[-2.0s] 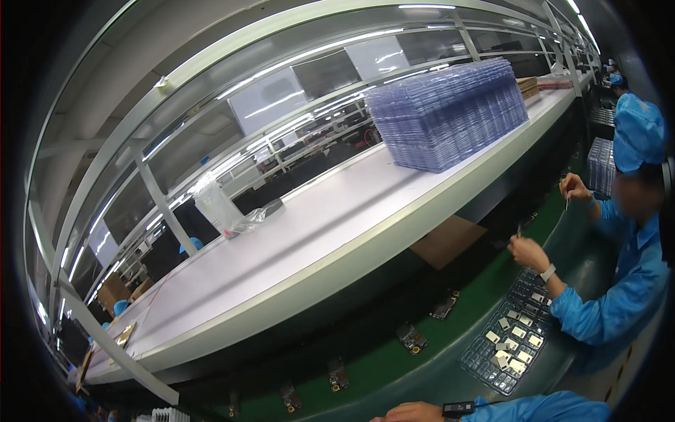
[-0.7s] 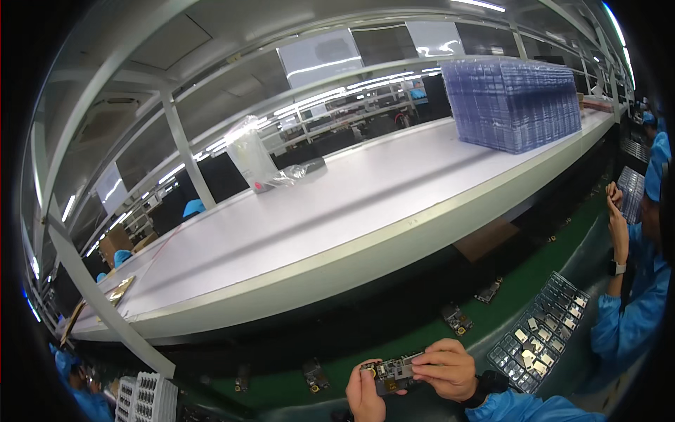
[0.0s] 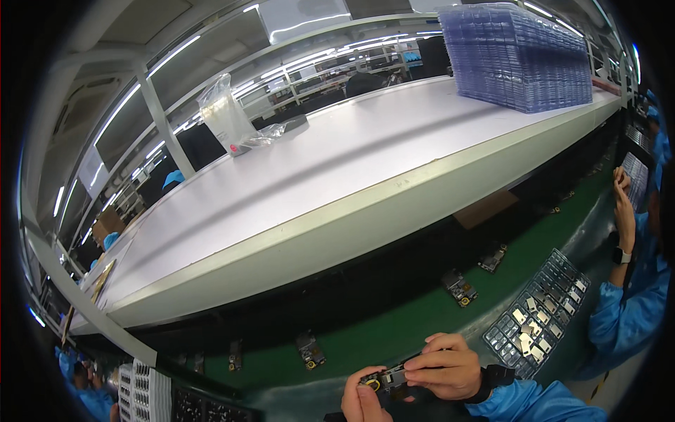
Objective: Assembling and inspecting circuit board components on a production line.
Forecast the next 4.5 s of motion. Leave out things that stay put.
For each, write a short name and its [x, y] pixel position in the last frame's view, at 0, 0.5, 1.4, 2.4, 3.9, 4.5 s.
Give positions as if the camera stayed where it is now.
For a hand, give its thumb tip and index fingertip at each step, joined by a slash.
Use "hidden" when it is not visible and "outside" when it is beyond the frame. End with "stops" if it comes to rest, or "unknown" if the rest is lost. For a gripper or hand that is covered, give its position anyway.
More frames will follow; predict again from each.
black circuit board with yellow ring: [390, 379] [373, 377] [401, 379] [429, 363] [417, 374] [427, 376]
left hand: [360, 383]/[381, 369] [360, 386]/[382, 373] [383, 389]/[378, 379] [400, 382]/[394, 373] [387, 381]/[383, 372] [346, 364]/[335, 349]
right hand: [409, 384]/[406, 377] [409, 386]/[407, 378] [416, 390]/[407, 388] [419, 376]/[429, 364] [404, 384]/[403, 378] [403, 359]/[415, 362]

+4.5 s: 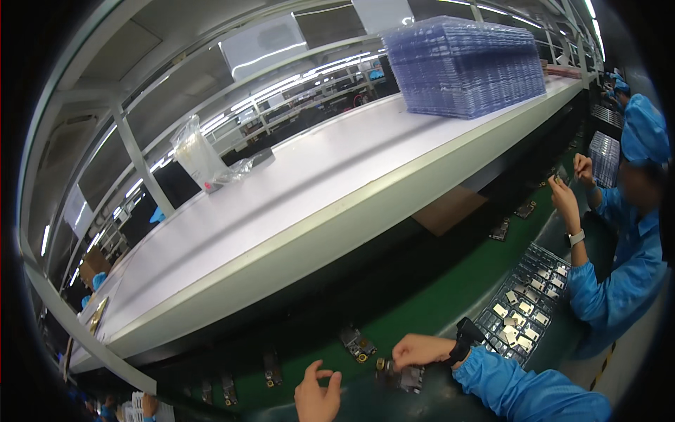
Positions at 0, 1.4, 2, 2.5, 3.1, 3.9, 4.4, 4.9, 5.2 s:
black circuit board with yellow ring: [401, 375] [415, 295] stops
black circuit board with yellow ring: [272, 368] [272, 368] [301, 364] [347, 383] [352, 378] [359, 380] [371, 377] [377, 376] [379, 378]
left hand: [334, 376]/[322, 363] [355, 354]/[341, 350] [308, 355]/[299, 350] [369, 392]/[358, 373] [374, 395]/[362, 378] [372, 391]/[366, 384] [373, 389]/[367, 382] [375, 393]/[361, 384] [378, 391]/[365, 383]
right hand: [390, 367]/[403, 368] [459, 349]/[460, 342] [433, 388]/[427, 383] [390, 388]/[386, 381] [394, 396]/[386, 392] [394, 400]/[386, 394] [394, 400]/[388, 391] [390, 386]/[394, 376] [393, 383]/[400, 369]

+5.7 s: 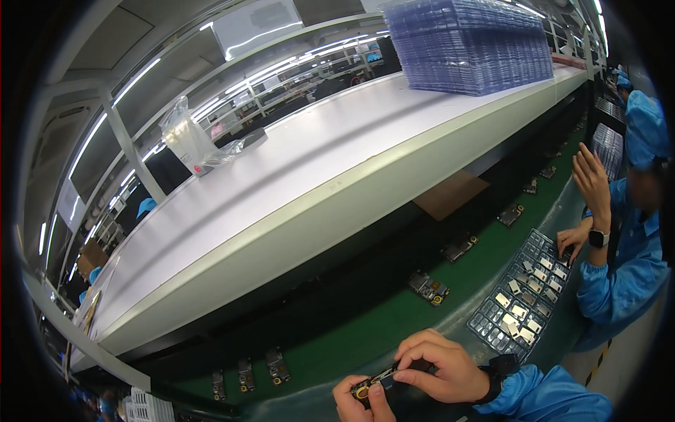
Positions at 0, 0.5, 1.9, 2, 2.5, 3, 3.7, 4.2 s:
black circuit board with yellow ring: [380, 380] [378, 379] [399, 310] stops
black circuit board with yellow ring: [246, 375] [246, 375] [246, 375] [246, 375] [246, 375] [246, 375] [246, 375] [287, 360]
left hand: [375, 385]/[364, 376] [373, 384]/[361, 375] [353, 347]/[351, 346] [361, 339]/[358, 340] [355, 343]/[355, 343] [361, 341]/[359, 337] [370, 350]/[376, 359] [300, 371]/[275, 373]
right hand: [398, 380]/[402, 368] [393, 378]/[399, 368] [373, 350]/[367, 346] [377, 355]/[371, 351] [500, 341]/[490, 332] [495, 334]/[491, 310] [387, 362]/[382, 357] [399, 360]/[394, 356]

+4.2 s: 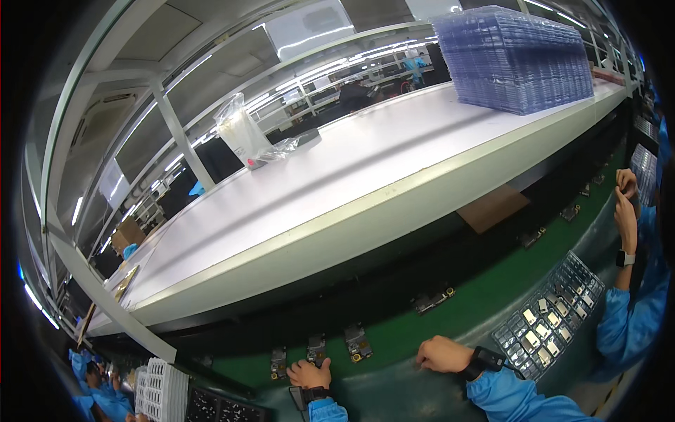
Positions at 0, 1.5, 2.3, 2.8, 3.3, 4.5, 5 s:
black circuit board with yellow ring: [316, 349] [368, 364] [368, 370] [377, 374] [381, 377] stops
left hand: [325, 364]/[301, 362] [384, 388]/[384, 370] [384, 390]/[386, 372] [386, 389]/[382, 374] [384, 389]/[380, 377] [381, 390]/[377, 380] [383, 390]/[375, 379]
right hand: [423, 364]/[418, 360] [421, 379]/[408, 375] [420, 381]/[409, 377] [425, 387]/[411, 377] [423, 389]/[408, 379] stops

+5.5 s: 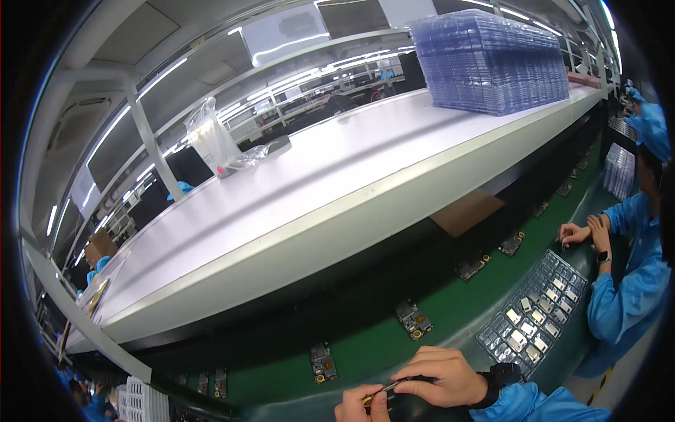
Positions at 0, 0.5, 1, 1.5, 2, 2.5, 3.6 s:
black circuit board with yellow ring: [384, 392] [397, 391] [436, 311] stops
black circuit board with yellow ring: [323, 362] [323, 362] [323, 362] [378, 358] [344, 366] [392, 413] hidden
small silver metal shield cover: hidden hidden hidden hidden hidden [513, 334] [387, 374]
left hand: [380, 393]/[371, 385] [384, 391]/[379, 375] [330, 359]/[314, 353] [355, 362]/[324, 345] [329, 361]/[317, 355] [320, 360]/[315, 356] [370, 377]/[382, 371]
right hand: [397, 389]/[398, 376] [393, 402]/[400, 390] [367, 379]/[361, 379] [425, 394]/[419, 383] [517, 335]/[519, 330] [518, 334]/[518, 329] [399, 382]/[390, 367]

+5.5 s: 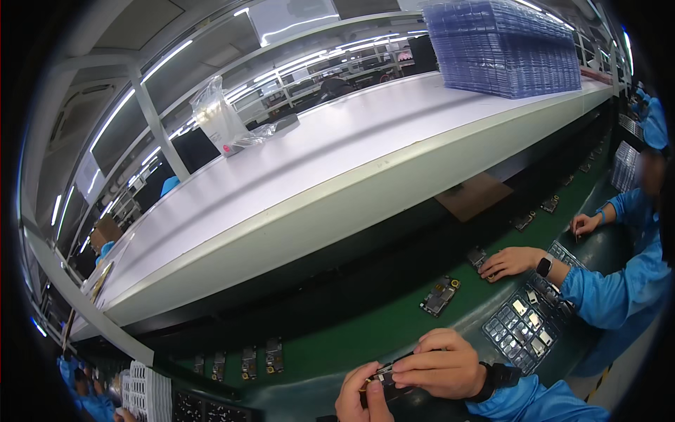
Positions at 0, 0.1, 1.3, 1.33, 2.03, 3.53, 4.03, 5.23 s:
black circuit board with yellow ring: [388, 379] [386, 380] [381, 386] [381, 386] [382, 387] [384, 377] [415, 297] [415, 297]
small silver metal shield cover: [386, 371] [384, 374] [382, 384] [383, 384] [382, 386] hidden hidden hidden
left hand: [374, 382]/[372, 364] [374, 383]/[370, 366] [371, 389]/[361, 379] [371, 390]/[362, 381] [371, 391]/[365, 384] [379, 377]/[372, 346] [340, 350]/[326, 339] [358, 353]/[348, 341]
right hand: [407, 378]/[398, 374] [403, 383]/[398, 378] [399, 393]/[391, 392] [400, 393]/[391, 393] [399, 394]/[391, 395] [386, 384]/[402, 378] [392, 333]/[386, 339] [442, 341]/[437, 333]

